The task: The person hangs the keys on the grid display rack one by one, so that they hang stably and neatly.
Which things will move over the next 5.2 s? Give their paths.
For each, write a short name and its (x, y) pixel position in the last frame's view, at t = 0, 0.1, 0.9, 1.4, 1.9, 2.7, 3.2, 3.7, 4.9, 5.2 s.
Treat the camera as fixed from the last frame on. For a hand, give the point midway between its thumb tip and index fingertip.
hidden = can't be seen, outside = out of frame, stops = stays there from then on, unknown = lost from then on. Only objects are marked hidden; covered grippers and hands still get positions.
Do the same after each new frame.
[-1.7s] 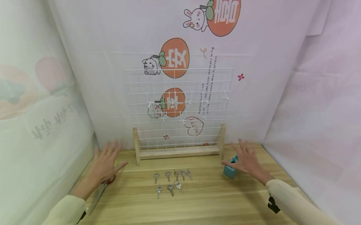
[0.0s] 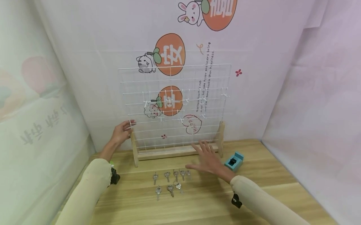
small silver key: (155, 179) (155, 179) (155, 179) (155, 179) (154, 179) (157, 164) (156, 149) (151, 122) (146, 111) (146, 111)
right hand: (193, 155) (190, 155) (170, 161) (162, 169) (158, 174) (159, 162) (159, 143) (154, 117) (160, 123) (165, 136)

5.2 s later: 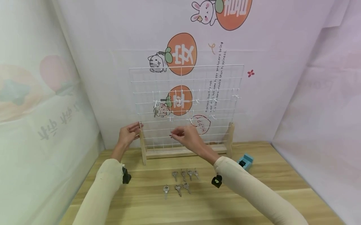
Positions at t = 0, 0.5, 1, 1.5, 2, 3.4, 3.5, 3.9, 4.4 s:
small silver key: (175, 176) (175, 176) (175, 176) (175, 176) (174, 176) (180, 132) (181, 125) (183, 112) (180, 108)
right hand: (174, 136) (176, 152) (180, 164) (179, 171) (179, 173) (183, 126) (184, 120) (186, 104) (184, 102)

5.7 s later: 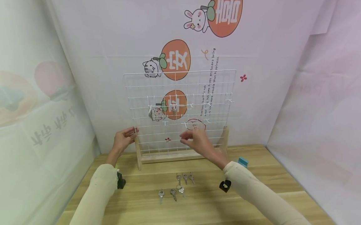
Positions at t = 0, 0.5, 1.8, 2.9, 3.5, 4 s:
small silver key: (179, 179) (179, 179) (179, 173) (189, 133) (194, 115) (192, 114)
right hand: (183, 140) (183, 159) (182, 167) (193, 127) (198, 109) (198, 107)

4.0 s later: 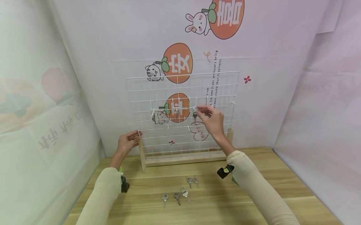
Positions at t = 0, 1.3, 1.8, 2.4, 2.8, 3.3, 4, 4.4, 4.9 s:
small silver key: (190, 182) (190, 182) (190, 182) (190, 182) (189, 182) (189, 182) (188, 172) (193, 164) (199, 145)
right hand: (201, 110) (197, 153) (194, 168) (191, 176) (192, 176) (190, 178) (192, 168) (196, 158) (204, 139)

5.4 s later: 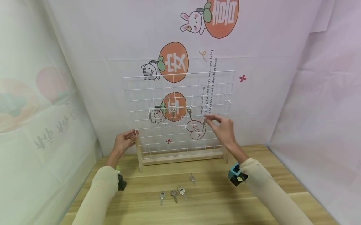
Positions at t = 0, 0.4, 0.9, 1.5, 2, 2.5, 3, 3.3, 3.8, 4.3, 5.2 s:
small silver key: (204, 125) (209, 115) stops
small silver key: (192, 179) (192, 179) (192, 179) (192, 179) (192, 179) (192, 179) (192, 179) (192, 179) (192, 179) (196, 174) (219, 141)
right hand: (209, 118) (214, 109) (215, 107) (214, 115) (209, 130) (204, 148) (200, 165) (197, 172) (194, 175) (200, 168) (223, 135)

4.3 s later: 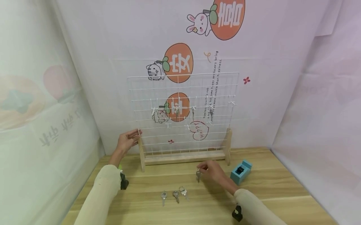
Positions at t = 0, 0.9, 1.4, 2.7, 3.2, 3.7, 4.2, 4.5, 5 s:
small silver key: (199, 175) (222, 143) (233, 122) (232, 110) stops
right hand: (202, 169) (226, 136) (238, 115) (242, 107) (232, 123) (218, 141) (208, 151) (205, 157) (196, 167)

